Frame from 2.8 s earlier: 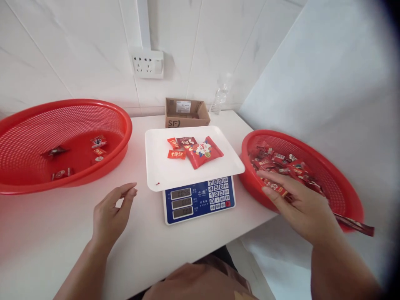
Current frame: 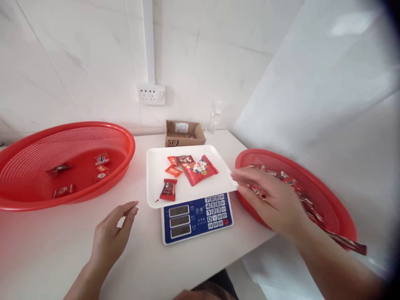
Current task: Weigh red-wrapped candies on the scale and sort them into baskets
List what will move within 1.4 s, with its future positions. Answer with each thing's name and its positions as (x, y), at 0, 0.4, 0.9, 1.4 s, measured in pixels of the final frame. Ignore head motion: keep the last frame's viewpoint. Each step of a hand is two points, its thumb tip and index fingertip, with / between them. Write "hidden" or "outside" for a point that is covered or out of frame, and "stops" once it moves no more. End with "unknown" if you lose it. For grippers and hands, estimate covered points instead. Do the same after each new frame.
red candy with black label: (168, 190) (168, 190) (173, 185) (191, 177)
left hand: (134, 210)/(135, 205) (129, 212)/(129, 202) (179, 202)/(179, 193) (190, 200)/(193, 193)
right hand: (237, 187)/(230, 175) (236, 236)/(233, 240) (231, 240)/(226, 239) (232, 242)/(227, 239)

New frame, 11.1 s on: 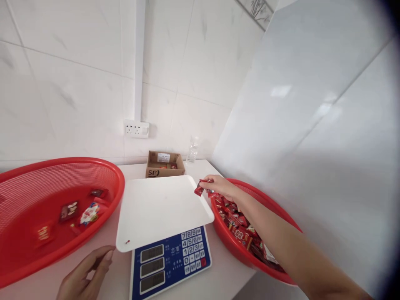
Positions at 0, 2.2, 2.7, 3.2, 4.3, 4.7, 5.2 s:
red candy with round black-and-white print: (201, 187) (161, 210) stops
small red candy with yellow lettering: hidden hidden hidden hidden (173, 180) (173, 204) (167, 200)
right hand: (198, 184)/(202, 186) (215, 206)/(216, 203) (223, 191)/(222, 190) (207, 179)/(209, 179) (161, 187)/(169, 188) (165, 186)/(166, 188) (171, 198)/(169, 197)

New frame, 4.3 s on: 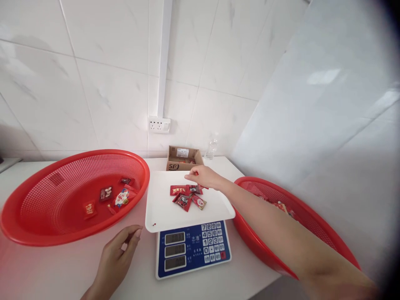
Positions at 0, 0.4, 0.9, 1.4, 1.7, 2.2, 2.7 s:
small red candy with yellow lettering: (195, 173) (195, 196) (188, 192) (192, 194) stops
small dark red wrapped candy: hidden hidden hidden (206, 177) (216, 185) (210, 192) (201, 180)
right hand: (183, 178)/(191, 181) (187, 178)/(188, 180) (192, 190)/(190, 189) (203, 182)/(197, 175) (216, 190)/(205, 180) (200, 187)/(202, 187) (196, 184)/(199, 181)

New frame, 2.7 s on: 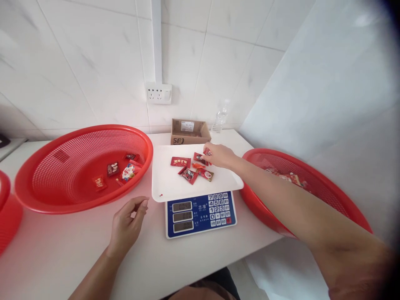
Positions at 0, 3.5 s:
left hand: (146, 202)/(147, 202) (207, 272)/(202, 263)
right hand: (202, 157)/(205, 154) (236, 178)/(229, 169)

